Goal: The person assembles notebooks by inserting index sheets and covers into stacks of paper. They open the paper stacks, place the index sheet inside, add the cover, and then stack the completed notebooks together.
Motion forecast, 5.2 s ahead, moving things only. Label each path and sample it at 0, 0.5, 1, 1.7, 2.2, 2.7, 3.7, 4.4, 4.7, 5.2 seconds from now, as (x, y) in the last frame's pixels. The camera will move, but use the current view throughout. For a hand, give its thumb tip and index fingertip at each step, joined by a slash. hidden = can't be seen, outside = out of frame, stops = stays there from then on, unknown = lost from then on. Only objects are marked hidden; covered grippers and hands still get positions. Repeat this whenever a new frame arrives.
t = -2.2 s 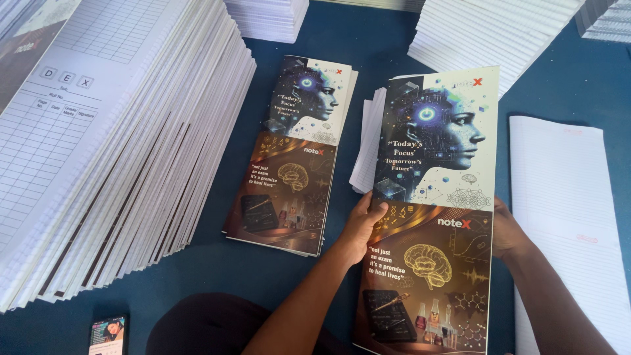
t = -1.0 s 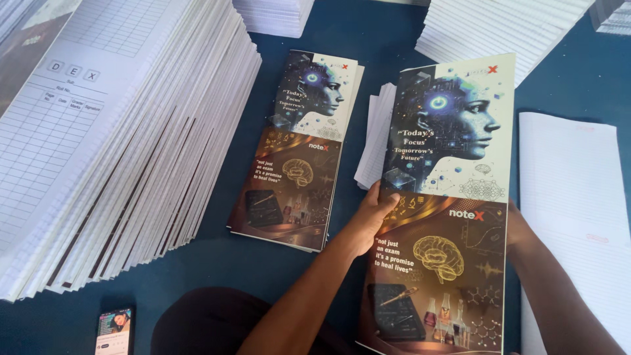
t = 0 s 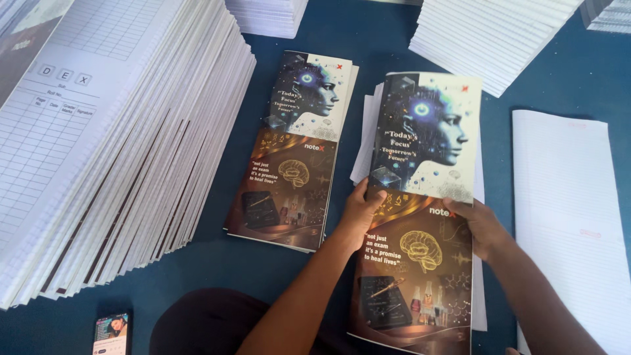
notebook with printed noteX cover: (420, 197) (420, 199) (414, 197) (359, 119) (170, 34) (34, 53) (118, 90) (94, 106) (85, 102) (90, 67)
left hand: (386, 192)/(381, 176) (385, 218)/(389, 204) (377, 240)/(375, 216) (291, 152)/(301, 129) (88, 72)/(100, 72) outside (49, 127)/(54, 127) (26, 142)/(36, 137) (28, 137)/(36, 137) (69, 70)/(69, 30)
right hand: (446, 199)/(442, 198) (447, 199)/(444, 198) (444, 199)/(440, 206) (435, 127)/(414, 119) (272, 39)/(262, 35) (123, 65)/(126, 52) (175, 107)/(191, 103) (139, 124)/(211, 100) (120, 127)/(195, 98) (270, 135)/(289, 111)

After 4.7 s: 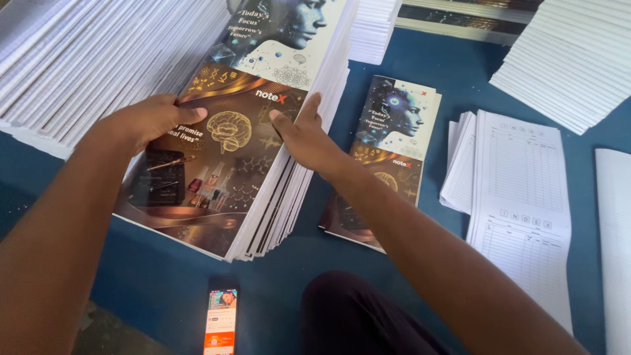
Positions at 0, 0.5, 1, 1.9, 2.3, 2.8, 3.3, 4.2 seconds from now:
notebook with printed noteX cover: (246, 91) (256, 63) (280, 34) (280, 34) hidden hidden hidden hidden
folded white index sheet: (523, 212) (523, 212) (523, 212) (531, 211) (537, 209) (556, 209) (571, 212) (535, 212)
left hand: (205, 112)/(199, 114) (244, 64)/(247, 34) (485, 112)/(491, 88) (482, 270)/(486, 253) (478, 285)/(493, 258) (516, 301)/(502, 252) (567, 310)/(535, 239) (470, 213)/(470, 212)
right hand: (273, 113)/(321, 98) (391, 134)/(399, 117) (546, 204)/(546, 188) (555, 275)/(574, 270) (561, 269)/(576, 266) (581, 256)/(578, 268) (564, 242)/(558, 246) (537, 252)/(547, 243)

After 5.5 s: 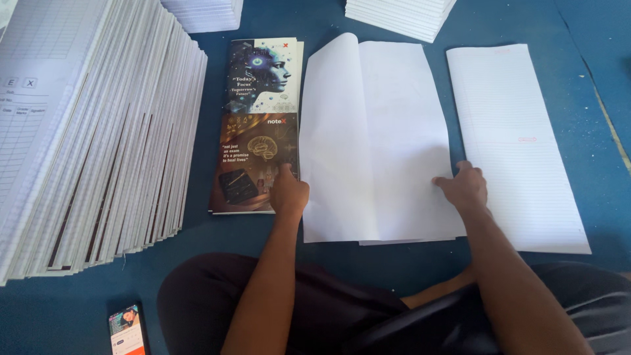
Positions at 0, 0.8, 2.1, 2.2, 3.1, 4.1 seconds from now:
folded bundle of ruled paper: (511, 140) (514, 137) (509, 138) (509, 135) (521, 134) (503, 108)
left hand: (297, 183)/(288, 167) (338, 165)/(330, 148) (481, 180)/(477, 182) (480, 174)/(473, 173) (478, 154)/(472, 164) (340, 166)/(343, 170)
right hand: (433, 180)/(461, 165) (479, 189)/(507, 169) (530, 172)/(552, 184) (532, 166)/(549, 183) (544, 141)/(539, 146) (523, 122)/(526, 106)

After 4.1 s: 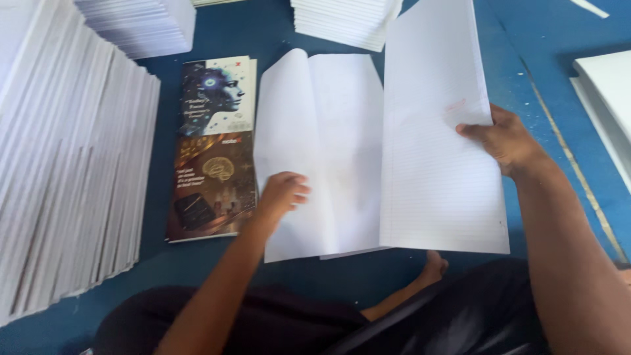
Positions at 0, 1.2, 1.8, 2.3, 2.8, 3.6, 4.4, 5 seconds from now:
folded white index sheet: (325, 156) (318, 156) (311, 159) (310, 154) (328, 148) (347, 146) (320, 158) (318, 158)
folded bundle of ruled paper: (439, 118) (373, 134) (370, 138) (368, 143) (380, 146) hidden hidden hidden
left hand: (299, 182)/(304, 185) (279, 196)/(263, 186) (279, 183)/(267, 159) (289, 180)/(280, 159) (318, 167)/(345, 170) (299, 165)/(293, 161) (280, 160)/(291, 155) (278, 159)/(289, 155)
right hand: (460, 130)/(463, 114) (392, 145)/(396, 126) (389, 149)/(396, 134) (385, 151)/(393, 136) (385, 153)/(390, 141) (382, 152)/(382, 145) (359, 170)/(357, 157) (359, 171)/(357, 160)

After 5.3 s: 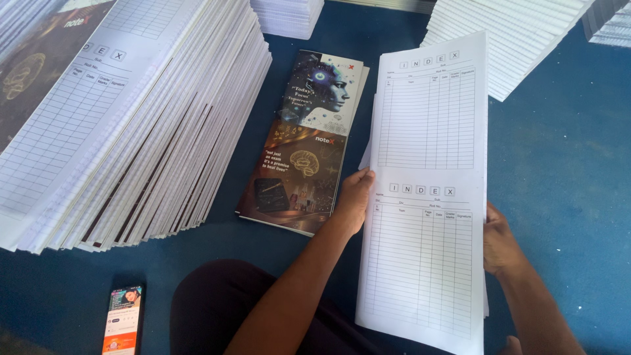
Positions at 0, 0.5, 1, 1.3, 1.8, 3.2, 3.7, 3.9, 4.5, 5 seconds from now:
folded white index sheet: (427, 189) (429, 189) (432, 190) (432, 191) (456, 189) (460, 181) (437, 202) (437, 203) (436, 203) (442, 202)
left hand: (372, 172)/(381, 170) (376, 171)/(386, 173) (387, 171)/(390, 174) (401, 180)/(402, 177) (413, 173)/(419, 163) (412, 191)/(409, 195) (401, 222)/(397, 224) (399, 223)/(396, 223) (403, 220)/(401, 220) (406, 250)/(400, 241)
right hand: (458, 214)/(456, 203) (459, 216)/(456, 203) (465, 206)/(459, 207) (460, 210)/(462, 208) (508, 195)/(477, 185) (486, 190)/(488, 177) (463, 208)/(469, 204) (458, 213)/(455, 219) (453, 219)/(455, 221) (459, 216)/(463, 212)

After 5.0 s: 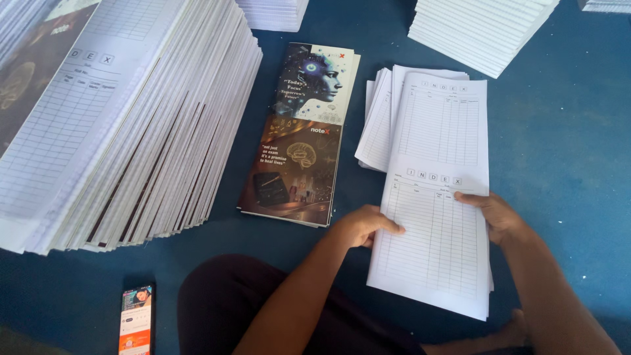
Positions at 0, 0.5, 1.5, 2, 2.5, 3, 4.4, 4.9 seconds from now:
printed noteX cover sheet: (304, 126) (304, 126) (312, 128) (311, 129) (310, 127) (311, 116) (303, 96) (308, 82)
left hand: (403, 231)/(397, 223) (395, 231)/(383, 225) (348, 205)/(324, 178) (338, 207)/(336, 183) (327, 210)/(341, 189) (319, 210)/(324, 189) (297, 143)/(296, 141) (299, 143)/(296, 145)
right hand: (453, 194)/(458, 190) (444, 204)/(447, 198) (448, 197)/(453, 193) (447, 199)/(452, 194) (446, 199)/(451, 193) (445, 200)/(454, 194) (450, 198)/(454, 189) (465, 191)/(465, 178)

